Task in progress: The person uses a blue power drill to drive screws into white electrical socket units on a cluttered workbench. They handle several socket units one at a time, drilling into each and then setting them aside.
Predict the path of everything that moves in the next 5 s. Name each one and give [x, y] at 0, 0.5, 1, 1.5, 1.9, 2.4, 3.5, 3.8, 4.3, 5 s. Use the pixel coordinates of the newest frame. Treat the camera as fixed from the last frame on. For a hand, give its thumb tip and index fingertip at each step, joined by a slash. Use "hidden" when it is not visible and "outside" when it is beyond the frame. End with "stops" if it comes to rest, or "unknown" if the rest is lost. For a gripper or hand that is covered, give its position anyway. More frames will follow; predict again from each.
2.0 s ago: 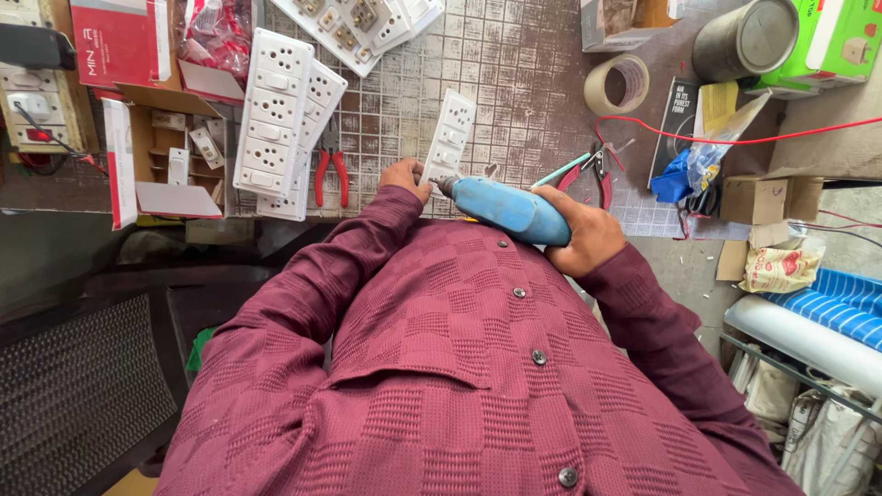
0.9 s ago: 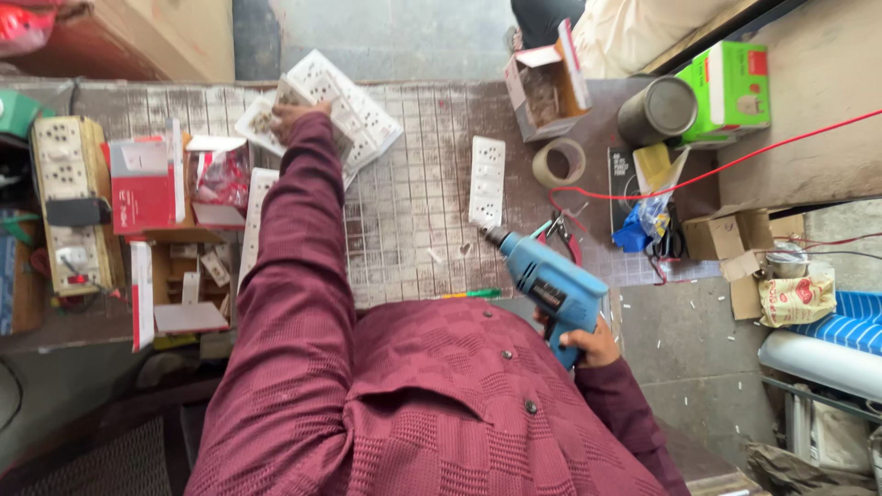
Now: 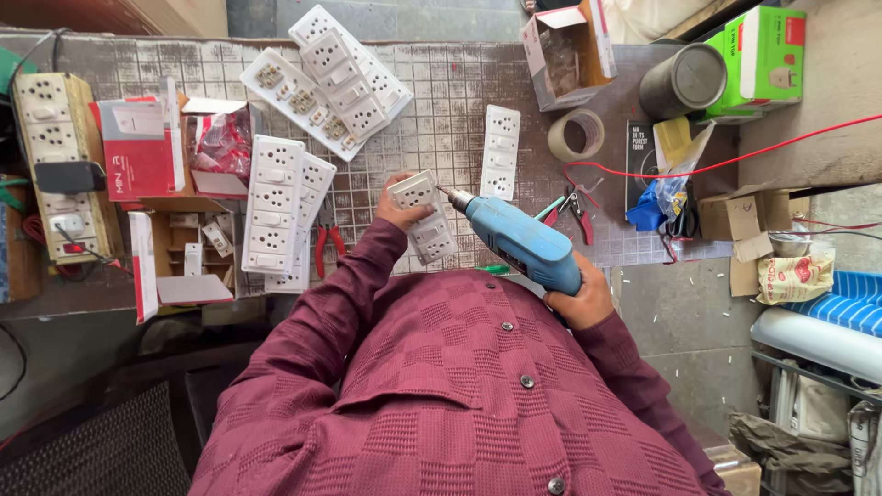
blue power drill: [520, 240] [519, 247] [517, 249] [515, 252] [514, 252] [511, 253] [504, 250] [507, 247] [505, 261] [500, 261]
white socket unit: [423, 218] [423, 220] [422, 220] [422, 220] [423, 220] [432, 230] [430, 232] [420, 230] [413, 234] [410, 230]
left hand: [434, 206]/[417, 175] [434, 206]/[429, 185] [434, 205]/[425, 184] [433, 207]/[424, 183] [434, 208]/[424, 182] [425, 217]/[412, 193] [425, 215]/[417, 205] [416, 209]/[404, 201] [419, 231]/[402, 199] [425, 235]/[410, 207]
right hand: [549, 296]/[549, 255] [549, 303]/[552, 263] [548, 303]/[554, 252] [548, 301]/[555, 251] [544, 303]/[550, 251] [544, 302]/[545, 252] [541, 291]/[537, 244] [542, 293]/[541, 243] [540, 306]/[538, 260] [535, 300]/[531, 256]

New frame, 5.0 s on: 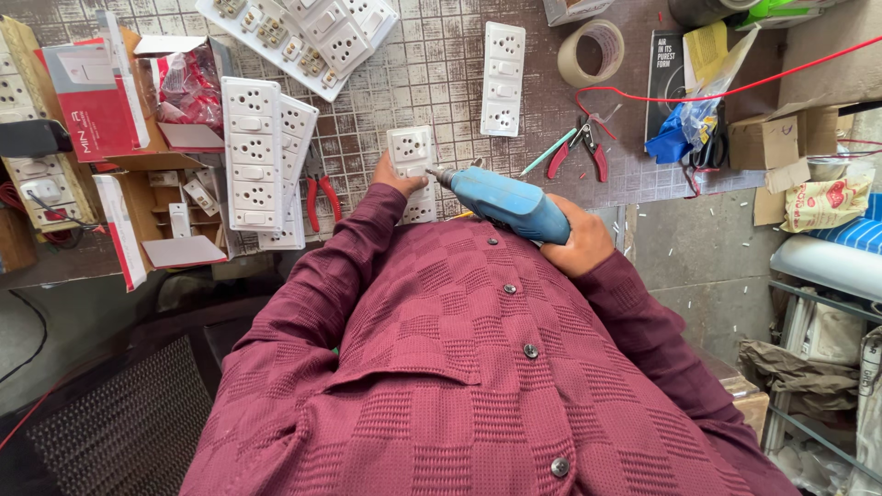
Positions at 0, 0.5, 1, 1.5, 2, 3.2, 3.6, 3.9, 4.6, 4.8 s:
left hand: [429, 178]/[411, 148] [435, 174]/[412, 137] [433, 175]/[407, 140] [424, 172]/[409, 160] [423, 173]/[411, 165] [425, 200]/[423, 180] [423, 185]/[415, 171] [429, 189]/[422, 173] stops
right hand: [544, 242]/[540, 196] [542, 233]/[540, 193] [546, 238]/[541, 192] [546, 232]/[539, 184] [545, 232]/[537, 183] [556, 254]/[556, 203] [552, 253]/[550, 202] [553, 250]/[549, 200] [543, 235]/[535, 190] [543, 233]/[538, 186]

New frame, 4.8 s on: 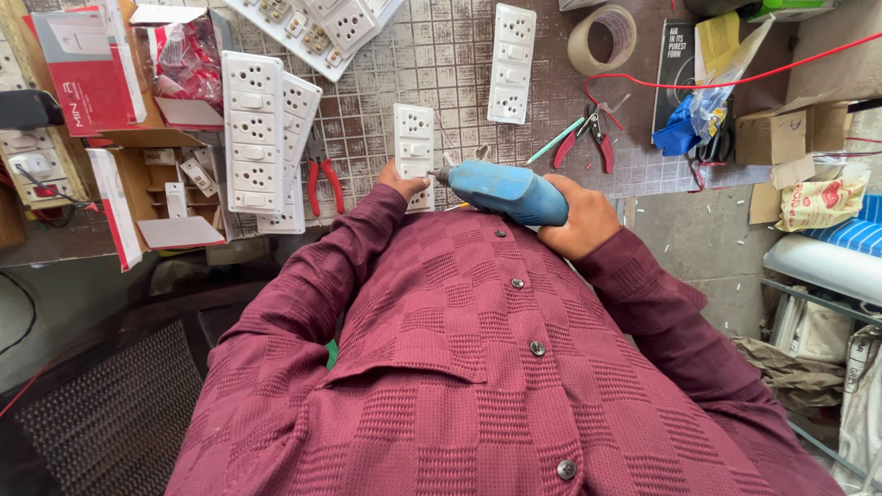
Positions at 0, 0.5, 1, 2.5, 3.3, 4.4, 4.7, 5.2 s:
blue power drill: [506, 192] [514, 187] [497, 190] [513, 198] [503, 191] [500, 184] [524, 191] [518, 205]
white socket unit: [413, 156] [412, 148] [417, 160] [418, 138] [422, 131] [430, 129] [426, 129] [422, 130]
left hand: [434, 176]/[427, 159] [426, 174]/[402, 152] [410, 180]/[402, 167] [418, 184]/[403, 159] [422, 180]/[408, 167] [424, 175]/[412, 161] [424, 170]/[413, 165] [431, 178]/[408, 147]
right hand: [544, 225]/[541, 177] [552, 230]/[547, 179] [542, 228]/[530, 180] [554, 241]/[546, 190] [549, 230]/[537, 180] [552, 213]/[531, 163] [564, 233]/[561, 179] [556, 250]/[556, 199]

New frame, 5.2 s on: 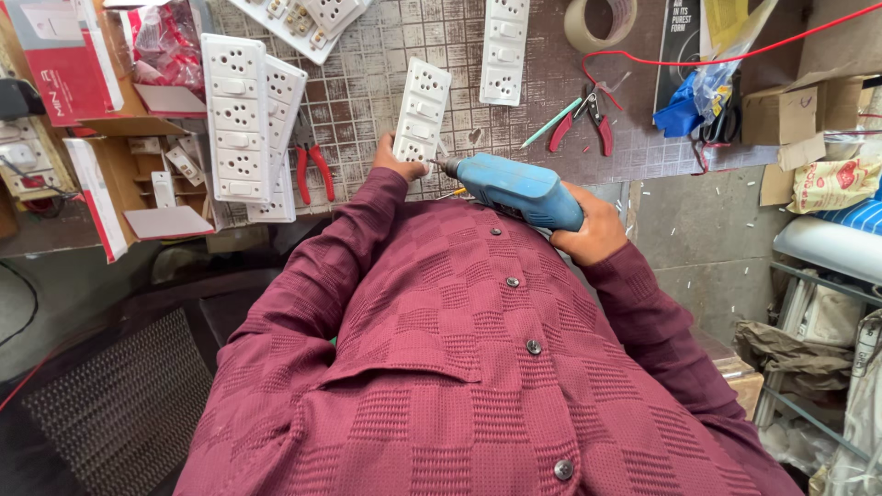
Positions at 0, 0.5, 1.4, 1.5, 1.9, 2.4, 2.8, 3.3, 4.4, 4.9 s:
blue power drill: [517, 190] [522, 186] [522, 173] [520, 175] [532, 177] [536, 185] [533, 188] [528, 182] [537, 164] [504, 155]
white socket unit: [420, 113] [425, 112] [431, 112] [430, 112] [402, 92] [400, 106] [404, 103] [406, 88] [464, 61] [464, 61]
white socket unit: [327, 4] [327, 4] [327, 4] [327, 4] [327, 4] [327, 4] [327, 4] [327, 4] [360, 68] [391, 132]
left hand: [430, 163]/[406, 131] [438, 162]/[415, 129] [445, 162]/[420, 123] [445, 164]/[421, 127] [391, 144]/[387, 114] [397, 146]/[367, 113] [399, 134]/[376, 110] [408, 116]/[383, 94] [382, 48]/[360, 27] [410, 115]/[405, 95]
right hand: [555, 235]/[556, 183] [563, 228]/[561, 176] [563, 212]/[561, 164] [561, 216]/[558, 168] [568, 229]/[570, 180] [567, 235]/[569, 189] [566, 235]/[564, 188] [560, 227]/[562, 189] [559, 224]/[568, 186] [536, 209]/[545, 152]

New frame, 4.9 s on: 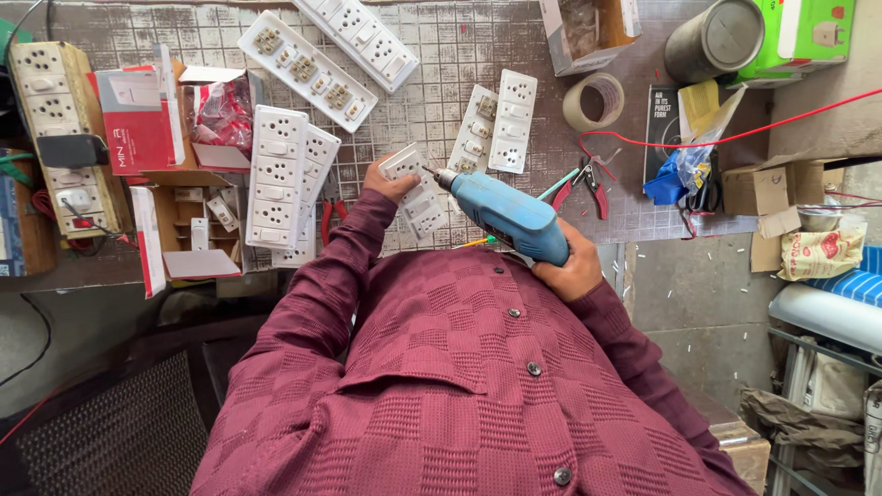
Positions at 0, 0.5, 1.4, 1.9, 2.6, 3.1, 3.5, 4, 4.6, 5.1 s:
white socket unit: [413, 192] [417, 185] [426, 208] [431, 205] stops
left hand: [421, 176]/[417, 158] [423, 174]/[418, 157] [434, 194]/[431, 171] [436, 186]/[417, 163] [434, 183]/[422, 175] [437, 187]/[425, 182] [434, 194]/[416, 177] [431, 203]/[420, 190] stops

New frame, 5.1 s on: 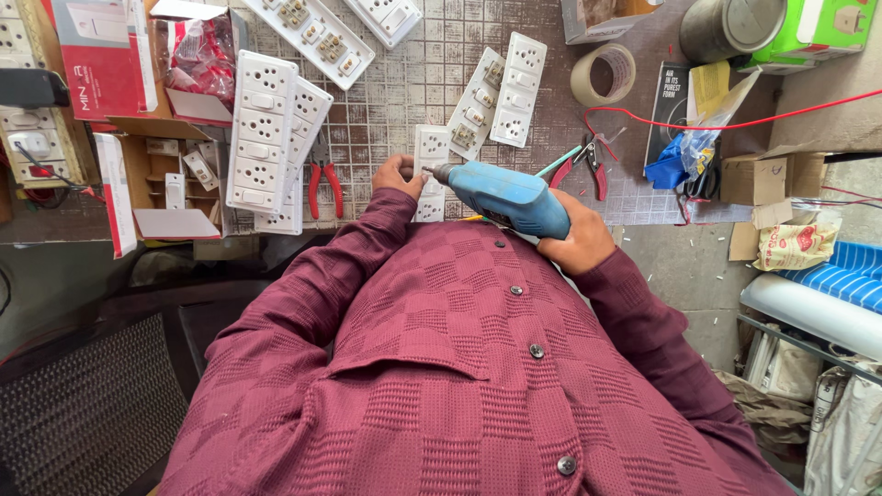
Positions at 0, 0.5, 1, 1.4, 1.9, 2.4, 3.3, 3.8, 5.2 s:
blue power drill: [506, 198] [525, 206] [516, 205] [511, 208] [516, 208] [514, 213] [513, 210] [512, 211] [503, 215]
left hand: [425, 174]/[415, 162] [437, 180]/[428, 155] [434, 172]/[425, 159] [435, 175]/[425, 161] [433, 184]/[421, 163] [435, 191]/[418, 160] [435, 189]/[415, 149] [425, 193]/[416, 180] [430, 189]/[426, 175]
right hand: [543, 242]/[541, 190] [555, 258]/[559, 209] [549, 253]/[550, 203] [547, 248]/[547, 201] [553, 256]/[553, 204] [552, 259]/[550, 208] [549, 255]/[548, 206] [551, 255]/[547, 204] [550, 234]/[532, 189]

